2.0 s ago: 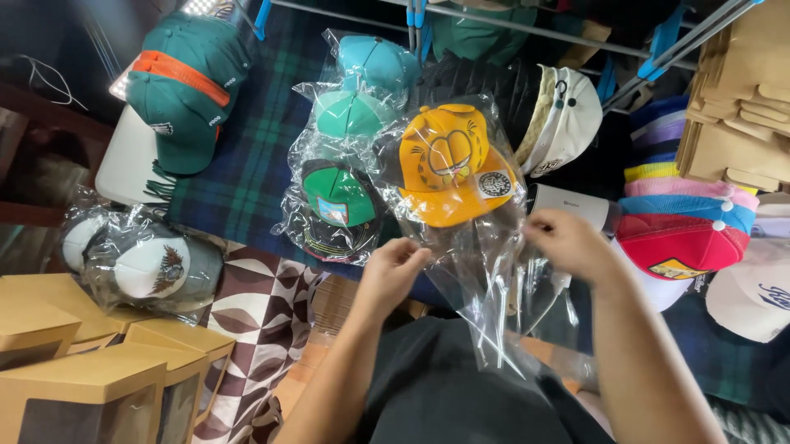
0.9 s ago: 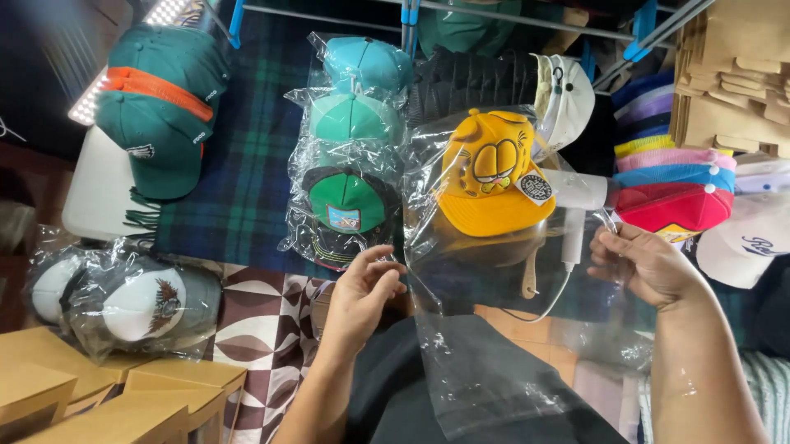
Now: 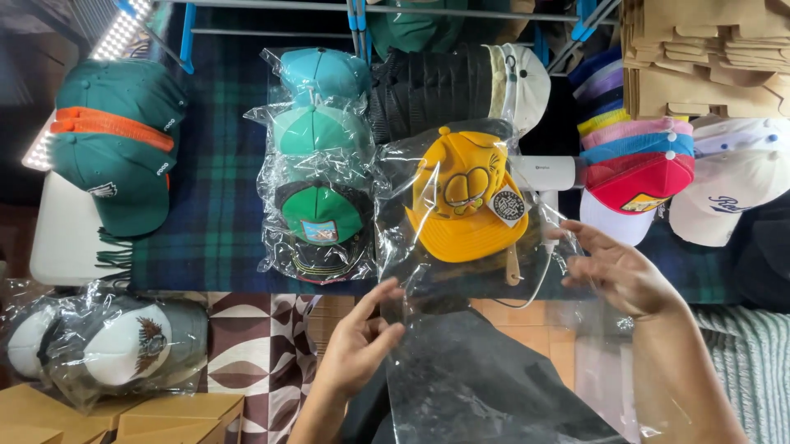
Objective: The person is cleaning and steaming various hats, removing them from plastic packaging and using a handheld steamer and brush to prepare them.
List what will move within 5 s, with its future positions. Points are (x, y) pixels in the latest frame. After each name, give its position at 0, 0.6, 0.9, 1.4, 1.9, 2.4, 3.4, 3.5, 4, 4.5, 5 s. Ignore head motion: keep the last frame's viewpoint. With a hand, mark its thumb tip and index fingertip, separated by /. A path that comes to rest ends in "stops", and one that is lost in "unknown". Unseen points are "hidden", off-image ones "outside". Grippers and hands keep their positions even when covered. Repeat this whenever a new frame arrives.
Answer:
yellow Garfield cap in clear plastic bag: (469, 195) (470, 196) (469, 197) (471, 203) (485, 201) (486, 197) (479, 188) (480, 188) (490, 176) (507, 169) (566, 219)
left hand: (402, 329)/(392, 280) (403, 310)/(377, 258) (384, 287)/(383, 268) (486, 107)/(477, 77) (513, 119)/(503, 124) (521, 77)/(512, 88) (418, 294)/(393, 260) (422, 293)/(401, 243) (380, 230)/(382, 211) (320, 142)/(320, 110) (370, 140)/(377, 148)
right hand: (580, 257)/(562, 224) (575, 219)/(571, 205) (574, 247)/(569, 211) (584, 250)/(576, 228) (589, 253)/(577, 233) (591, 257)/(575, 237) (616, 225)/(607, 199) (611, 234)/(597, 208) (647, 187)/(648, 165) (733, 110)/(724, 129) outside/(788, 109)

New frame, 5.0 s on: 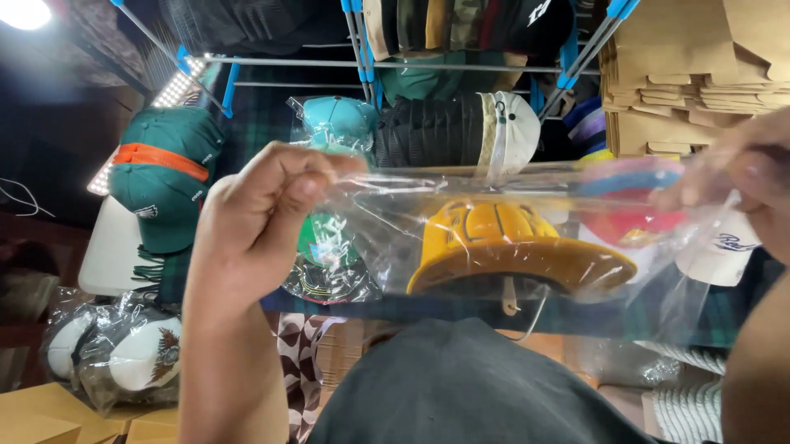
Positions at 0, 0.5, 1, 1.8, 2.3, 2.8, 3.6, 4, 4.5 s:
yellow Garfield cap in clear plastic bag: (500, 244) (476, 217) (484, 191) (482, 193) (527, 207) (593, 141) (332, 186) (262, 194) (260, 192)
left hand: (321, 174)/(332, 180) (383, 142)/(388, 148) (383, 138)/(390, 142) (380, 165)/(394, 162) (461, 180)/(455, 178) (622, 69)/(613, 69) (243, 262)/(248, 249) (237, 235)/(222, 219) (241, 225)/(235, 216)
right hand: (740, 159)/(708, 155) (554, 142)/(547, 144) (551, 192)/(544, 173) (541, 200)/(522, 179) (564, 167)/(531, 160) (576, 174)/(497, 167) (392, 133)/(394, 140) (314, 158)/(308, 150) (311, 150)/(305, 139)

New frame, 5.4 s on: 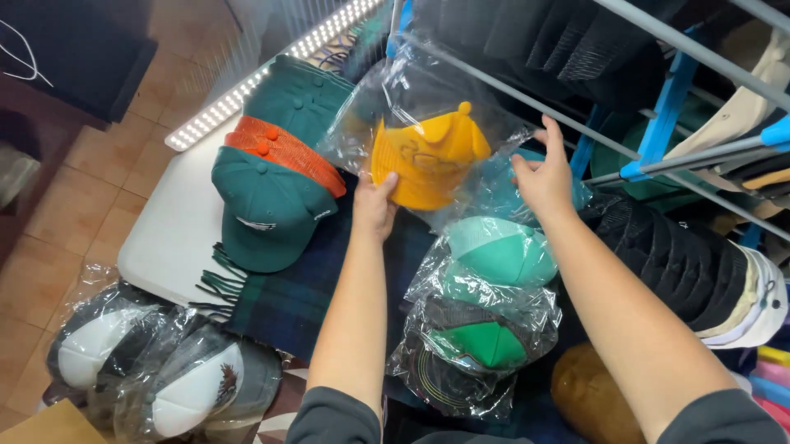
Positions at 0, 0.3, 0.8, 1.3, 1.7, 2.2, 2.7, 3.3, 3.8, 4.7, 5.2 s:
yellow Garfield cap in clear plastic bag: (426, 154) (421, 162) (447, 167) (436, 164) stops
bagged green and black cap: (472, 352) (472, 352) (472, 352) (472, 352) (472, 352) (471, 358) (465, 346) (473, 358) (488, 344) (481, 348) (481, 348)
bagged light blue cap: (512, 187) (512, 187) (525, 201) (532, 200) (532, 189) (545, 193) stops
bagged mint green cap: (500, 252) (500, 252) (500, 252) (500, 252) (500, 252) (515, 261) (513, 277) (508, 258) (508, 251) stops
left hand: (396, 167)/(380, 149) (390, 175)/(376, 159) (417, 190)/(406, 175) (399, 188)/(384, 187) (386, 298)/(366, 287) (433, 400)/(418, 393) (436, 390)/(433, 389) (435, 398)/(429, 400) (445, 388)/(450, 399) (313, 294)/(315, 290) (487, 308)/(490, 304)
right hand: (518, 158)/(544, 120) (508, 147)/(509, 121) (515, 136)/(508, 128) (560, 185)/(552, 157) (552, 157)/(546, 142) (499, 304)/(493, 287) (537, 278)/(518, 264) (522, 228)/(528, 203) (523, 257)/(519, 222) (484, 371)/(468, 356) outside/(689, 437)

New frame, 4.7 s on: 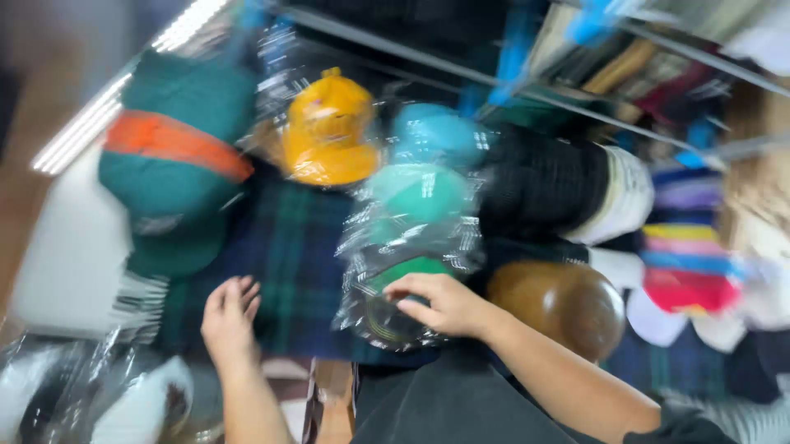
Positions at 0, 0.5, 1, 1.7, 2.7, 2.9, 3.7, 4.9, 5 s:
dark green Eagles cap: (170, 207) (170, 207) (170, 207) (177, 204) (579, 370) (571, 322) (551, 328) (556, 332) (556, 332)
wooden brush: hidden hidden hidden hidden (652, 332) (652, 332) (652, 332) (579, 314) (581, 314)
left hand: (236, 283)/(239, 280) (396, 249)/(399, 246) (516, 323)/(520, 317) (170, 272)/(161, 281) (493, 317)/(491, 310) (479, 294)/(475, 286) (523, 379)/(498, 372) (610, 323)/(618, 298) (619, 323)/(619, 297)
right hand: (401, 304)/(386, 295) (584, 318)/(574, 307) (591, 321)/(575, 319) (443, 309)/(428, 303) (619, 329)/(595, 303) (638, 339)/(622, 311) (606, 290)/(591, 277) (544, 349)/(558, 315) (557, 351)/(568, 315)

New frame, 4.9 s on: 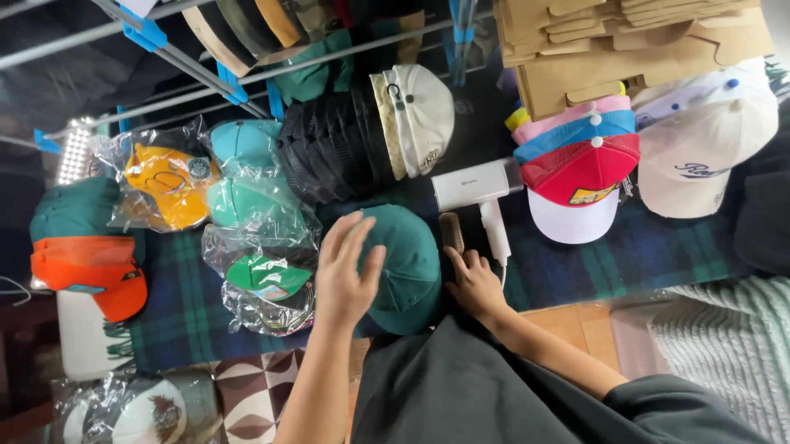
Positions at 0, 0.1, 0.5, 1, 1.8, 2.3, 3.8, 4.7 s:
wooden brush: (453, 241) (449, 240) (484, 305) (438, 278) (447, 309) (463, 261) (482, 276) (482, 276)
left hand: (377, 250)/(368, 223) (405, 244)/(398, 218) (390, 243)/(394, 222) (379, 240)/(383, 220) (381, 242)/(382, 222) (418, 293)/(432, 272) (692, 244)/(668, 221) (514, 93)/(509, 99)
right hand: (454, 286)/(451, 246) (465, 283)/(459, 243) (493, 340)/(499, 301) (441, 300)/(449, 274) (454, 320)/(462, 297) (456, 282)/(471, 262) outside (574, 203)/(609, 165)

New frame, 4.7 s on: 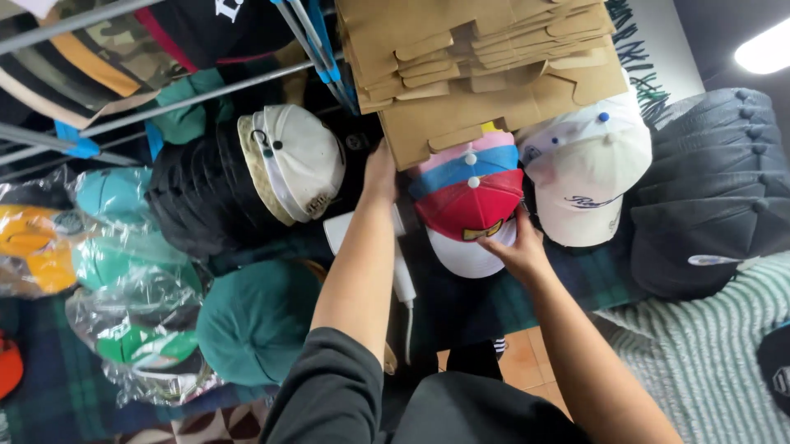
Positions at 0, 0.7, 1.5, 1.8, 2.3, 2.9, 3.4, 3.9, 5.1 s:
dark green Eagles cap: (262, 321) (262, 321) (262, 321) (262, 321) (262, 321) (262, 321) (262, 321) (270, 324) (254, 346)
wooden brush: (382, 326) (382, 326) (382, 326) (382, 326) (382, 326) (382, 326) (389, 310) (330, 298) (225, 330)
stack of multicoloured caps: (469, 191) (485, 196) (554, 351) (709, 404) (777, 392) (777, 392) hidden hidden hidden
left hand: (400, 129)/(402, 131) (445, 133)/(449, 141) (494, 371)/(512, 332) (653, 371)/(652, 363) (705, 368)/(682, 354) (488, 434)/(490, 399) (220, 409)/(224, 383) (267, 382)/(250, 351) (256, 392)/(242, 361)
right hand: (476, 240)/(512, 196) (482, 249)/(518, 214) outside/(624, 426) outside outside (705, 393)/(706, 372) (392, 326)/(399, 295) (358, 308)/(354, 279) (266, 307)/(260, 303)

